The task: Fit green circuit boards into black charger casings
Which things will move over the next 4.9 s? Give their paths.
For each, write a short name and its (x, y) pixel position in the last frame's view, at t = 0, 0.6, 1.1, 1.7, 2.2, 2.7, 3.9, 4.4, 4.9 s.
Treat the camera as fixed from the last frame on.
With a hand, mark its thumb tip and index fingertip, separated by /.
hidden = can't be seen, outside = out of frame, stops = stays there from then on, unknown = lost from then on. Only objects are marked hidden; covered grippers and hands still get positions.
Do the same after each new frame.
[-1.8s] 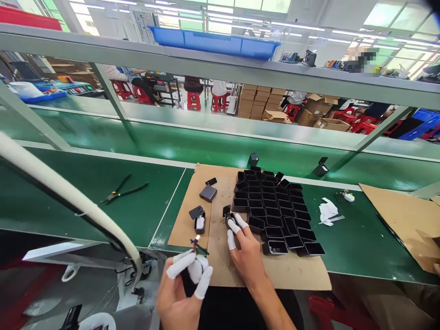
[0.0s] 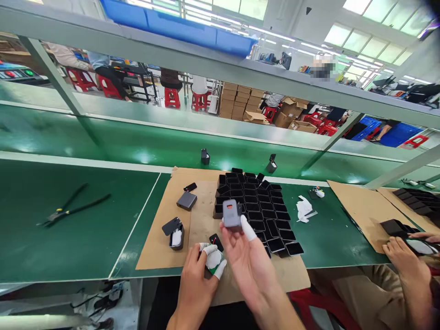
assembled dark gray charger: (232, 214) (213, 160) stops
green circuit board with white paste and plug cap: (213, 259) (208, 257) (228, 259) (293, 326) (290, 299) (302, 292) (292, 295) (290, 303) (288, 302)
black charger casing: (218, 211) (218, 211) (218, 211) (218, 211) (218, 211) (218, 211) (224, 266) (240, 305) (240, 314)
left hand: (216, 259)/(217, 249) (214, 259)/(206, 245) (213, 249)/(228, 248) outside/(274, 307) (289, 317)/(262, 290) (256, 270)/(244, 250) (230, 275)/(233, 241) (238, 320)/(243, 263) outside/(249, 268)
right hand: (243, 212)/(229, 218) (206, 151)/(211, 148) (251, 251)/(248, 249) (298, 294)/(283, 277) (332, 315)/(286, 281) (314, 319)/(307, 273) (304, 322)/(301, 276) outside/(289, 265) outside/(291, 277)

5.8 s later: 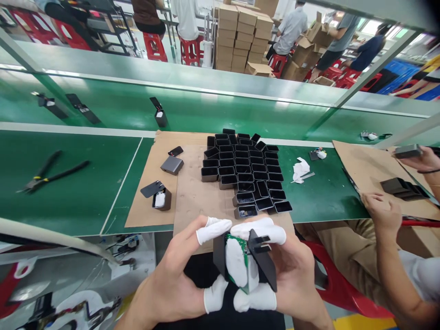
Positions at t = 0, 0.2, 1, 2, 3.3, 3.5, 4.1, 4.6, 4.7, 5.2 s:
green circuit board with white paste and plug cap: (239, 261) (236, 261) (233, 257) (257, 275) (227, 257) (228, 256) (257, 267) (234, 253) (233, 252) (228, 256)
left hand: (218, 276)/(222, 226) (218, 277)/(220, 226) (217, 271)/(224, 225) (212, 269)/(221, 228) (222, 275)/(225, 227) (222, 273)/(226, 228) (217, 269)/(223, 225) (229, 285)/(225, 226) stops
right hand: (228, 316)/(239, 239) (223, 310)/(235, 236) (225, 291)/(234, 237) (269, 328)/(268, 238) (219, 281)/(228, 240) (222, 276)/(227, 239) (255, 306)/(267, 234) (226, 288)/(241, 232) (224, 287)/(238, 234) (216, 286)/(226, 236)

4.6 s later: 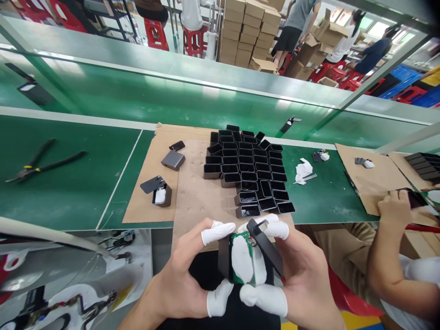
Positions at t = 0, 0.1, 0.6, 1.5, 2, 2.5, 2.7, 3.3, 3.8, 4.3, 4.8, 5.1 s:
black charger casing: (224, 257) (224, 256) (223, 255) (223, 239) (222, 233) (218, 233) (213, 230) (201, 204) (201, 205) (203, 204) (198, 200) (203, 201)
left hand: (233, 289)/(234, 228) (233, 289)/(233, 228) (234, 289)/(235, 232) (200, 226)/(205, 210) (209, 239)/(207, 218) (200, 230)/(208, 218) (201, 223)/(201, 209) (197, 212)/(202, 205) (193, 213)/(198, 203) (192, 213)/(200, 204) (195, 209)/(201, 205) (195, 211)/(202, 205)
right hand: (234, 296)/(251, 235) (232, 295)/(248, 238) (222, 292)/(234, 239) (226, 267)/(238, 217) (230, 231)/(228, 210) (225, 224)/(221, 211) (227, 225)/(226, 208) (264, 241)/(261, 231) (271, 245)/(264, 236) (259, 249)/(250, 240) (259, 255)/(252, 253) (262, 256)/(253, 251)

